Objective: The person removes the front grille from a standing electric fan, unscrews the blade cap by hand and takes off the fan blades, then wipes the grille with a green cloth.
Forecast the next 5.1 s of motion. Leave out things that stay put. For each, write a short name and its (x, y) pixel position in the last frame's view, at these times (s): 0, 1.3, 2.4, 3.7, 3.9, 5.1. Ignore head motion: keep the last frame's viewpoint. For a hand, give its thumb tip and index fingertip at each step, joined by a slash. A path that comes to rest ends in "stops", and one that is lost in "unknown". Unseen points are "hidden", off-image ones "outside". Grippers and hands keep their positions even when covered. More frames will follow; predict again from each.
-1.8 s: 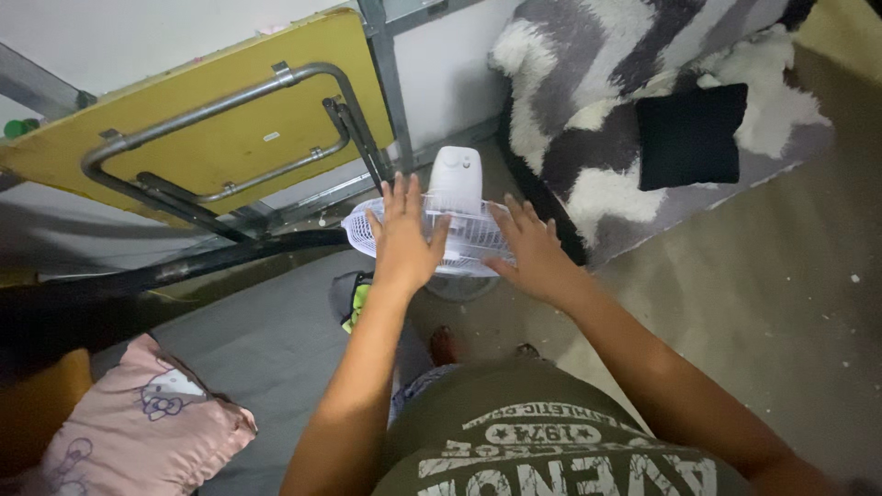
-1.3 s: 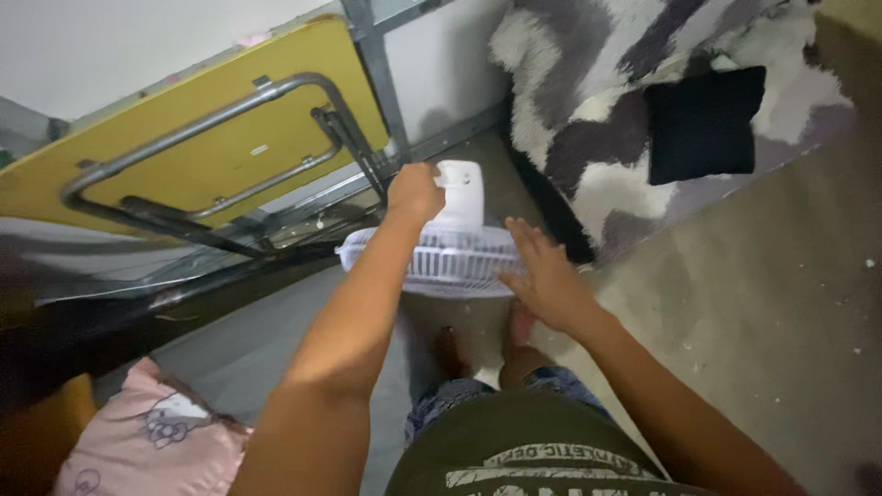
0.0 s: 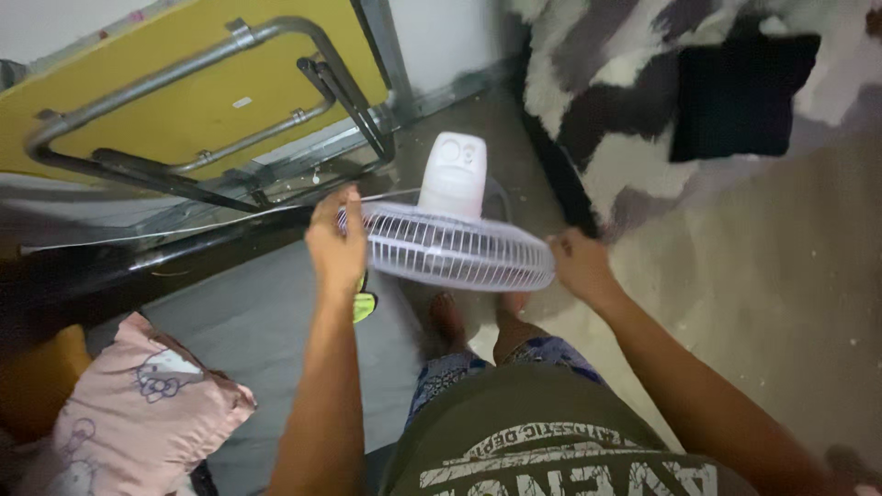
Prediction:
white standing fan: (449, 214) (463, 218) (454, 210) (427, 215) (426, 210) (468, 227)
left hand: (356, 197)/(353, 190) (491, 277)/(471, 243) (303, 230)/(329, 227) (331, 227)/(337, 229) (331, 231)/(335, 232) (552, 286)/(555, 274)
right hand: (547, 237)/(560, 244) (573, 253)/(575, 260) (594, 254)/(581, 256) (358, 274)/(351, 232) (364, 275)/(356, 236) (566, 266)/(564, 275)

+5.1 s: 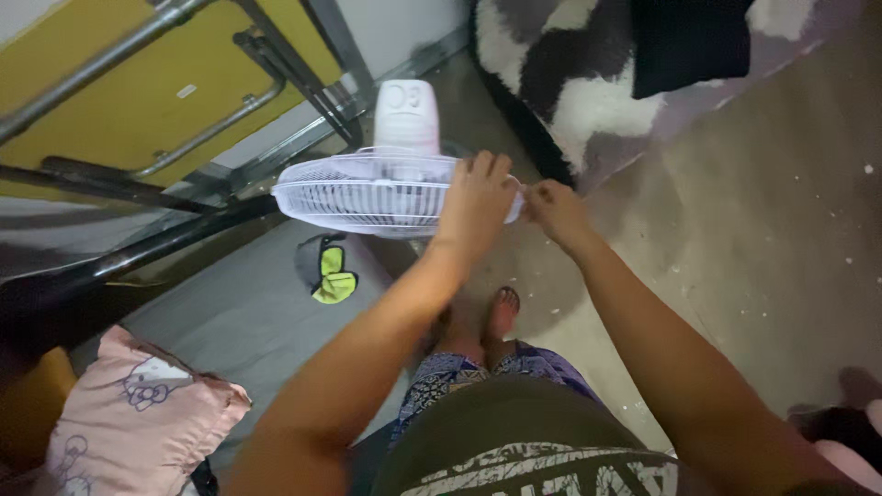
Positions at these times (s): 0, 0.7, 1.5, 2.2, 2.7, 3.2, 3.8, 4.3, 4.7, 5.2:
round white front fan grille: (397, 207) (425, 209) (404, 213) (390, 224) (401, 226) (388, 239) (398, 335) (418, 356) (514, 309) (610, 261)
left hand: (501, 200)/(503, 187) (507, 197)/(515, 191) (436, 225)/(448, 219) (423, 186)/(443, 172) (390, 207)/(407, 192) (340, 208)/(357, 192) (286, 304)/(300, 283) (302, 359)/(319, 345) (425, 312)/(421, 289) (529, 274)/(530, 274)
right hand: (513, 178)/(517, 193) (532, 185)/(529, 191) (480, 193)/(469, 188) (478, 178)/(478, 169) (462, 218)/(459, 212) (440, 212)/(436, 205) (472, 281)/(462, 281) (487, 279)/(483, 277) (592, 265)/(583, 252) (705, 262)/(704, 243)

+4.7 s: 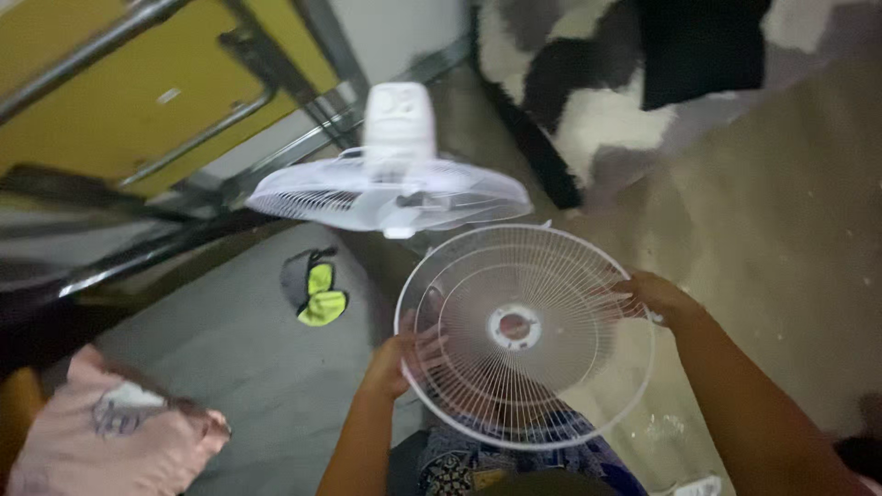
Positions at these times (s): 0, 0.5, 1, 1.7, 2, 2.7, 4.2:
round white front fan grille: (518, 331) (619, 281) (645, 181) (477, 303) (423, 309) (336, 368) (330, 370)
left hand: (420, 332)/(417, 306) (534, 290)/(534, 290) (576, 236)/(568, 225) (417, 367)/(420, 360) (365, 339)/(366, 320) (283, 439)/(290, 429) (379, 200)/(420, 206)
right hand: (603, 282)/(592, 267) (726, 280)/(723, 258) (747, 194)/(743, 176) (555, 284)/(548, 286) (493, 335)/(485, 322) (413, 355)/(412, 346) (431, 213)/(428, 202)

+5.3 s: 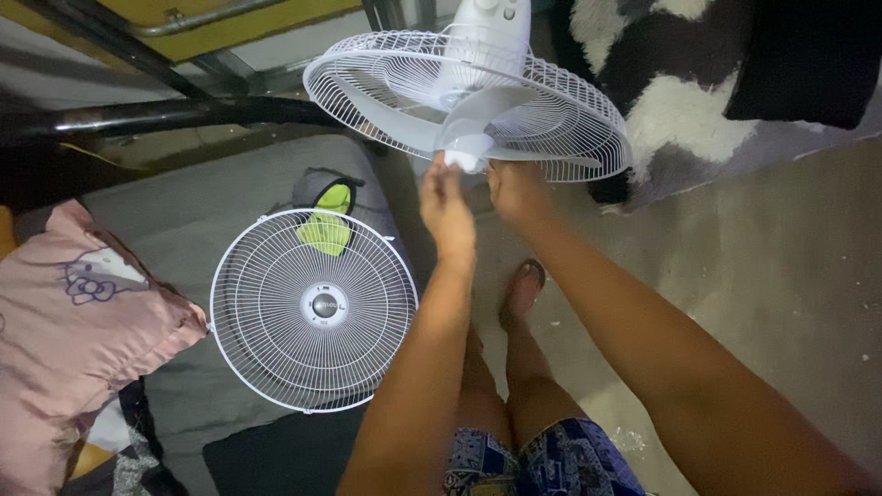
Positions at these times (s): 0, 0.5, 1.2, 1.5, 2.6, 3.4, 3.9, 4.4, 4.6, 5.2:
small white blade cap: (462, 161) (458, 163) (449, 202) (406, 211) (367, 206) (275, 180) (278, 194) stops
left hand: (444, 155)/(443, 144) (411, 155)/(432, 160) (444, 187)/(435, 174) (386, 205)/(399, 178) (368, 215)/(361, 189) (283, 169)/(257, 162) (284, 196)/(251, 173) (450, 187)/(423, 150) (444, 167)/(440, 117) (453, 174)/(452, 133)
right hand: (485, 165)/(485, 153) (484, 165)/(484, 152) (480, 164)/(482, 150) (482, 176)/(497, 148) (388, 208)/(390, 203) (372, 220)/(377, 210) (456, 218)/(456, 209) (479, 184)/(494, 148) (467, 169)/(486, 134) (469, 173)/(486, 138)

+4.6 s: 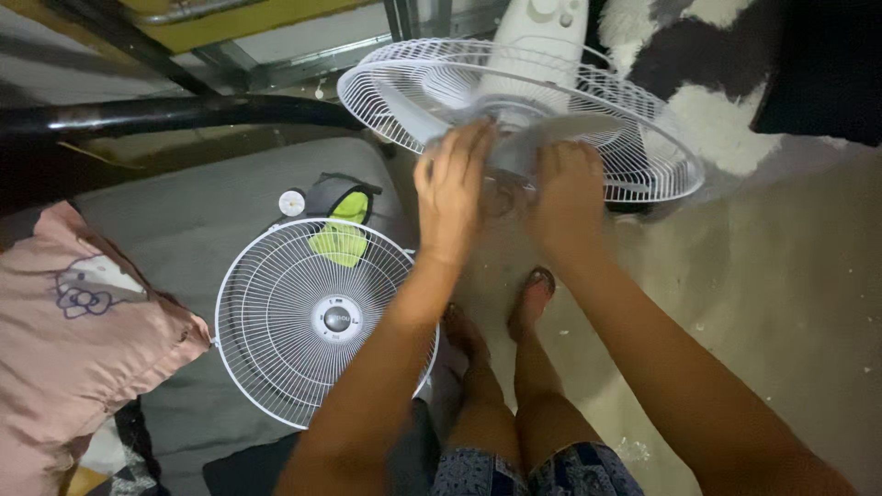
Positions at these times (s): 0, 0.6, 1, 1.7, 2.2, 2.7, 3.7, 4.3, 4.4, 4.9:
five-blade fan propeller: (507, 154) (507, 160) (509, 162) (499, 184) (504, 180) (504, 173) (483, 224) (351, 330) (348, 331) (330, 321)
left hand: (486, 180)/(488, 127) (493, 187)/(496, 143) (494, 185)/(500, 142) (472, 198)/(491, 161) (469, 195)/(500, 160) (483, 165)/(501, 138) (457, 211)/(469, 195) (346, 340)/(344, 322) (344, 343)/(339, 325) (316, 308)/(292, 304)
right hand: (510, 183)/(534, 146) (509, 186)/(530, 149) (506, 195)/(530, 151) (500, 211)/(513, 178) (510, 205)/(508, 156) (499, 193)/(515, 151) (493, 248)/(499, 226) (435, 292)/(425, 246) (426, 297)/(413, 257) (438, 256)/(442, 236)

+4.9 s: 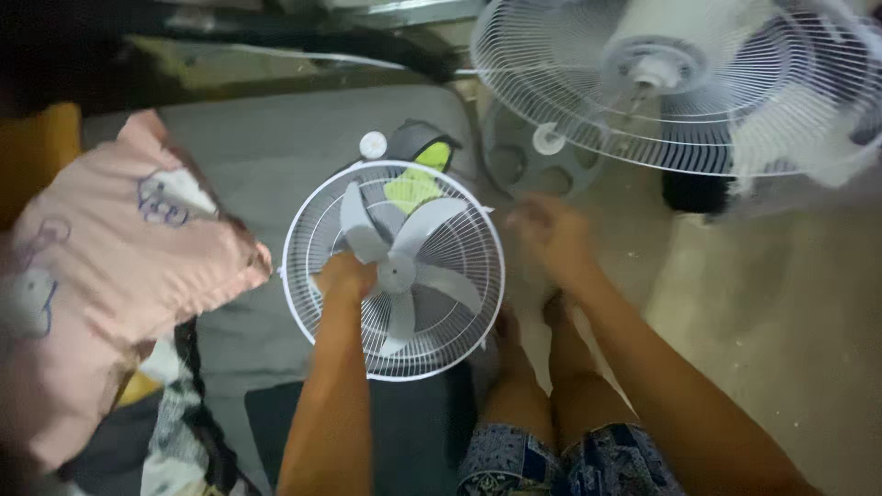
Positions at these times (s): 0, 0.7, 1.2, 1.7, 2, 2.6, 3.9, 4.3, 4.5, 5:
white standing fan: (664, 52) (663, 48) (732, 1) outside outside outside outside outside outside outside
white rear grille lock nut: (653, 73) (653, 73) (653, 73) (653, 73) (783, 15) (776, 12) (756, 19) (750, 23) (764, 18) (751, 22)
left hand: (382, 256)/(357, 250) (508, 36)/(481, 1) (551, 40)/(554, 27) (700, 24)/outside outside outside outside outside outside outside
right hand: (525, 218)/(531, 200) (823, 108)/(811, 102) outside (744, 83)/(762, 75) (718, 31)/(769, 22) (712, 37)/(757, 14) (706, 39)/(752, 19) (719, 25)/(714, 28) (715, 38)/(746, 26) (701, 46)/(727, 33)

